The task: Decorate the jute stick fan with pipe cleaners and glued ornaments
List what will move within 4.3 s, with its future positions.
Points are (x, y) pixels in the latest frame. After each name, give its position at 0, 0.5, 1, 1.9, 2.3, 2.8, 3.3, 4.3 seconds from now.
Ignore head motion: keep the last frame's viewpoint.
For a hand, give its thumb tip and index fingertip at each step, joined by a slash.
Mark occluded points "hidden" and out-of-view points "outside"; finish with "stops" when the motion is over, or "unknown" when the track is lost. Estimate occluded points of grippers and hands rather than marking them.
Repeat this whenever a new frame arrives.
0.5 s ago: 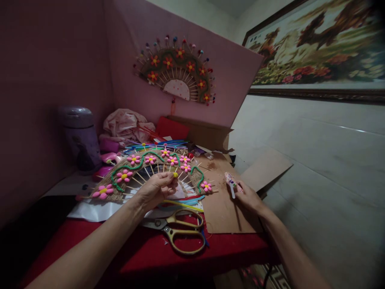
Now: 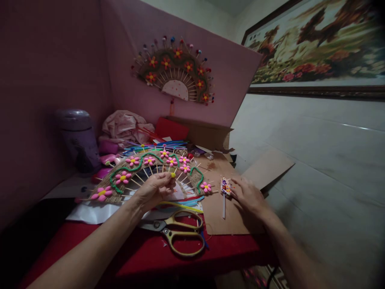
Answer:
small yellow ball ornament: (173, 175) (170, 145) (183, 141) (186, 149) stops
left hand: (174, 175)/(174, 179) (174, 146)/(170, 149) (183, 142)/(182, 141) (183, 149)/(183, 149) stops
right hand: (230, 187)/(227, 181) (181, 173)/(180, 177) (174, 172)/(175, 177) stops

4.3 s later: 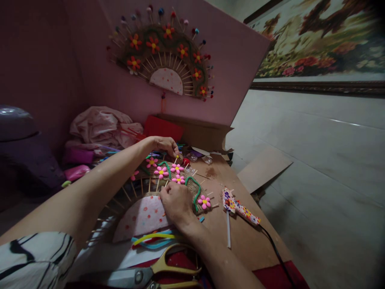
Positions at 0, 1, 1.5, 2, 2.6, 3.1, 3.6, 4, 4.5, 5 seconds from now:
left hand: (176, 159)/(177, 156) (176, 158)/(180, 156) (179, 154)/(180, 154) (180, 163)/(184, 160) (167, 216)/(170, 207) stops
right hand: (166, 188)/(165, 192) (166, 188)/(165, 192) (166, 188)/(165, 192) (191, 165)/(188, 169) (178, 153)/(176, 156) (176, 154)/(177, 160) stops

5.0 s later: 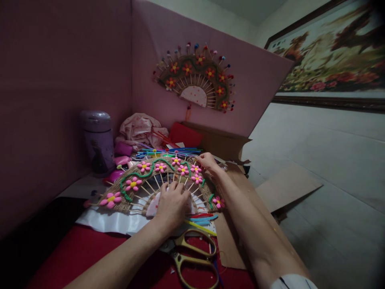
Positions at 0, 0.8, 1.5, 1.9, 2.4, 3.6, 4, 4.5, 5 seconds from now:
yellow pipe cleaner: (196, 226) (196, 226) (196, 226) (196, 226) (177, 219) hidden (175, 217) (186, 198) (194, 210)
left hand: (186, 202)/(190, 198) (187, 201)/(190, 197) (186, 201)/(190, 197) (188, 201)/(190, 197) (169, 168)/(168, 180) (175, 175)/(177, 182) (171, 171)/(172, 181) (173, 173)/(174, 182) (195, 206)/(195, 207)
right hand: (195, 157)/(196, 163) (195, 156)/(196, 162) (196, 156)/(197, 162) (209, 152)/(206, 154) (192, 221)/(190, 221) (190, 219)/(185, 217) (193, 218)/(188, 218) (198, 205)/(195, 206) (198, 206)/(197, 209)

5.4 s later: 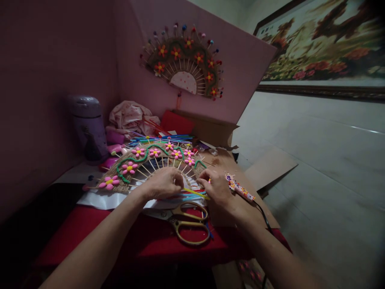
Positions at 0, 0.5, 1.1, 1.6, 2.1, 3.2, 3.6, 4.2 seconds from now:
yellow pipe cleaner: (192, 192) (187, 198) stops
red pipe cleaner: (189, 193) (189, 193) (188, 192) (193, 175) (190, 158) (194, 155) (201, 162) (203, 159)
left hand: (179, 188)/(182, 191) (176, 196)/(174, 198) (184, 190)/(176, 191) (182, 173)/(180, 182) (175, 166)/(177, 170) (181, 165)/(181, 165) (181, 165)/(181, 165) (178, 166)/(178, 168)
right hand: (199, 179)/(199, 181) (201, 188)/(200, 190) (198, 189)/(198, 190) (210, 174)/(210, 177) (224, 162)/(223, 167) (197, 179)/(193, 180) (188, 166)/(186, 167) (192, 162)/(187, 161)

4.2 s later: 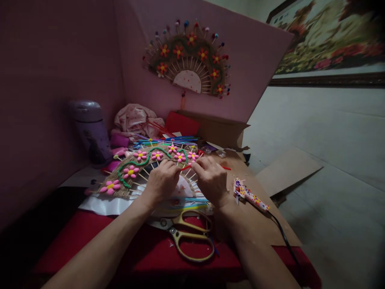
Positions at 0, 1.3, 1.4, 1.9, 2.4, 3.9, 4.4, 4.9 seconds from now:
red pipe cleaner: (205, 165) (206, 171) (207, 169) (185, 175) (212, 170) (201, 180) (203, 183) (189, 174)
left hand: (180, 171)/(181, 173) (183, 177)/(186, 180) (185, 178)/(187, 182) (185, 173)/(183, 180) (185, 177)/(188, 180) (186, 176)/(183, 180) (180, 182)/(182, 184) (188, 175)/(184, 179)
right hand: (195, 166)/(190, 165) (190, 175)/(188, 178) (189, 175)/(188, 179) (188, 178)/(186, 180) (188, 176)/(187, 178) (190, 179)/(185, 180) (190, 181)/(185, 183) (193, 176)/(188, 178)

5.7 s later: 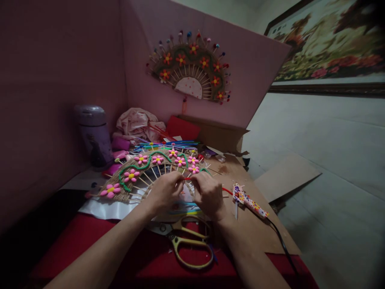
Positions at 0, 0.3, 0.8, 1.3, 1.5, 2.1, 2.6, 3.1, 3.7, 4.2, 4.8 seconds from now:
red pipe cleaner: (205, 183) (198, 181) (183, 193) (185, 207) stops
green pipe cleaner: hidden hidden hidden hidden hidden (170, 145) (180, 137) (179, 139) (182, 135) (180, 128) (195, 118)
bunch of blue and purple pipe cleaners: (166, 145) (166, 145) (166, 145) (166, 145) (166, 145) (161, 145) (161, 138) (162, 141) (161, 141) (168, 137) (158, 141)
left hand: (184, 182)/(185, 187) (184, 187)/(185, 194) (175, 190)/(167, 197) (172, 170)/(172, 178) (174, 172)/(173, 180) (175, 173)/(173, 181) (176, 174)/(173, 182) (176, 175)/(173, 182) (164, 162)/(165, 166) (170, 136)/(173, 132) (168, 131)/(168, 131)
right hand: (196, 182)/(191, 182) (196, 182)/(190, 184) (189, 191)/(186, 195) (188, 153)/(187, 155) (188, 142)/(187, 142) (184, 145)/(181, 145) (189, 137)/(186, 136) (189, 136)/(187, 136) (190, 134)/(188, 135) (187, 128)/(185, 128) (211, 129)/(209, 132)

